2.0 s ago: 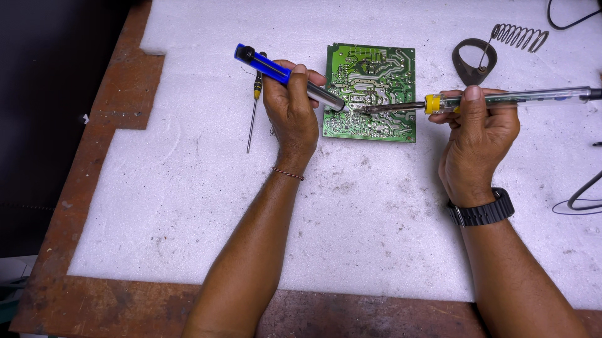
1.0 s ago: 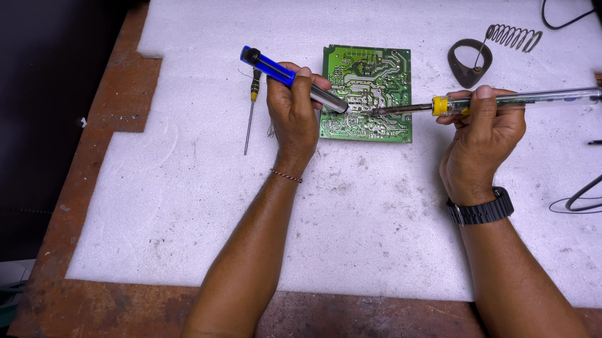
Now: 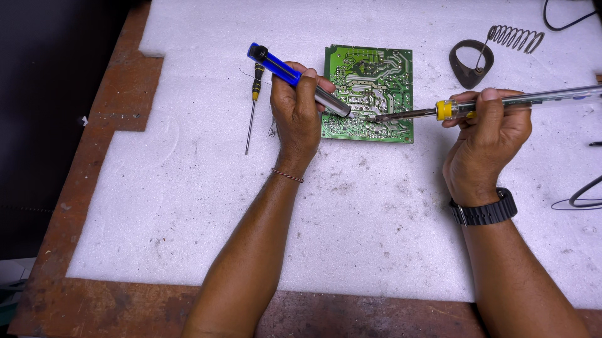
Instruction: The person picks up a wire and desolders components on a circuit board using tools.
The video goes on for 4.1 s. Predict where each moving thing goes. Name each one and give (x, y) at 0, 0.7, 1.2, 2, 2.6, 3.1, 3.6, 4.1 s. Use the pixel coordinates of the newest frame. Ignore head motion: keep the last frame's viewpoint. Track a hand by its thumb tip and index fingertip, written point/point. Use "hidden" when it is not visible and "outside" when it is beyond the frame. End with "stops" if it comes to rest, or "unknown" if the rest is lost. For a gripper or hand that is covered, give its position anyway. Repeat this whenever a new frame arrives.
blue and silver desoldering pump: (300, 81) (301, 82) (308, 84) (303, 83) (310, 85) (305, 84) (306, 85) (312, 86)
left hand: (309, 72)/(307, 72) (309, 73)/(308, 73) (317, 77)/(318, 78) (313, 76)/(312, 76) (320, 77)/(321, 79) (316, 77)/(316, 78) (315, 78)/(316, 78) (324, 81)/(323, 78)
right hand: (490, 91)/(486, 96) (486, 91)/(483, 98) (482, 91)/(479, 98) (484, 92)/(479, 100) (479, 92)/(476, 99) stops

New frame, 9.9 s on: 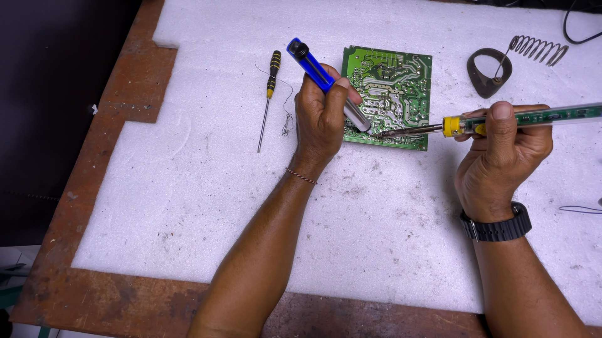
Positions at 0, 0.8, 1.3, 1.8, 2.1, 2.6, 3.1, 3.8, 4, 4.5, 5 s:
blue and silver desoldering pump: (329, 86) (292, 95) (296, 98) (308, 84) (314, 68) (322, 69) (325, 69) (331, 68) (331, 63) (335, 63) (338, 68)
left hand: (342, 81)/(343, 79) (233, 66)/(289, 87) (261, 76)/(287, 90) (284, 66)/(298, 64) (296, 51)/(312, 35) (331, 59)/(331, 64) (330, 58)/(333, 62) (330, 59)/(350, 53) (334, 58)/(348, 46) (337, 59)/(350, 52) (345, 65)/(358, 59)

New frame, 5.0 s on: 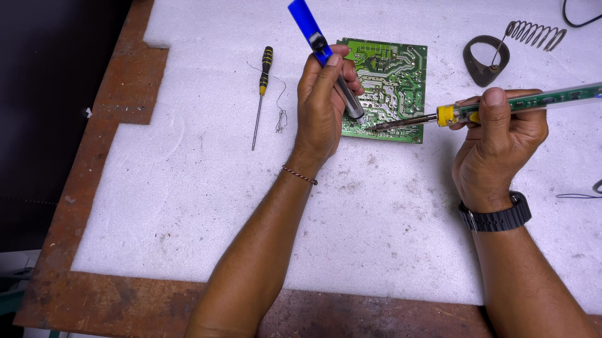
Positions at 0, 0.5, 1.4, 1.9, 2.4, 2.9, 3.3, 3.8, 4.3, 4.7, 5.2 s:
blue and silver desoldering pump: (328, 62) (334, 70) (335, 70) (313, 64) (317, 65) (325, 67) (340, 70) (337, 69) (314, 65) stops
clear-handled soldering iron with yellow collar: (495, 109) (495, 110) (495, 109) (496, 109) (498, 109) (515, 105) (518, 105) (521, 106) (502, 110) (496, 111) (496, 110)
left hand: (334, 59)/(348, 52) (341, 74)/(351, 69) (345, 73)/(354, 68) (318, 63)/(331, 63) (324, 64)/(335, 64) (333, 69)/(343, 67) (351, 73)/(359, 71) (350, 76)/(358, 71) (321, 65)/(332, 62) stops
right hand: (493, 89)/(491, 102) (494, 89)/(493, 102) (492, 89)/(492, 102) (494, 88)/(492, 103) (498, 89)/(492, 102) (521, 85)/(514, 101) (525, 84)/(516, 100) (527, 84)/(518, 100) (506, 89)/(499, 106) (497, 91)/(493, 105) (501, 91)/(496, 104)

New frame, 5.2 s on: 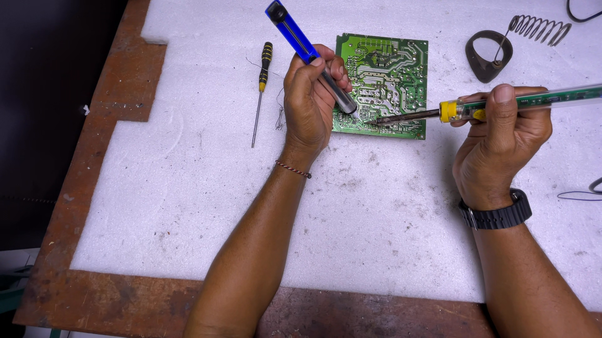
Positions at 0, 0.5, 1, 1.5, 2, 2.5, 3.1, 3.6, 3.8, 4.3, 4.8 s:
blue and silver desoldering pump: (312, 59) (313, 59) (310, 60) (311, 60) (311, 60) (312, 60) (325, 63) stops
left hand: (320, 63)/(331, 58) (327, 65)/(331, 60) (328, 68)/(330, 60) (329, 68)/(331, 60) (327, 67)/(332, 60) (326, 68)/(331, 60) (336, 70)/(345, 66) stops
right hand: (505, 86)/(500, 100) (503, 88)/(498, 98) (495, 89)/(490, 100) (492, 88)/(486, 98) (493, 89)/(488, 99) (492, 90)/(489, 100) (492, 94)/(489, 104) (493, 93)/(488, 99) stops

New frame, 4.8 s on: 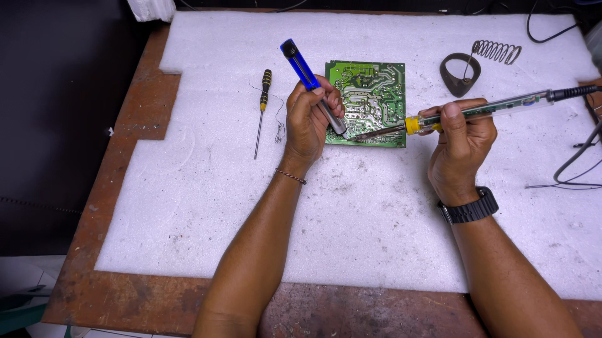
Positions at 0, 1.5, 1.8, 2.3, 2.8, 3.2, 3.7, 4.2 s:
blue and silver desoldering pump: (314, 87) (307, 101) (300, 101) (304, 99) stops
left hand: (322, 93)/(328, 91) (300, 94)/(319, 96) (290, 93)/(310, 94) (298, 93)/(316, 93) (306, 92)/(321, 92) (306, 92)/(321, 92) (307, 92)/(323, 92) (313, 93)/(324, 91)

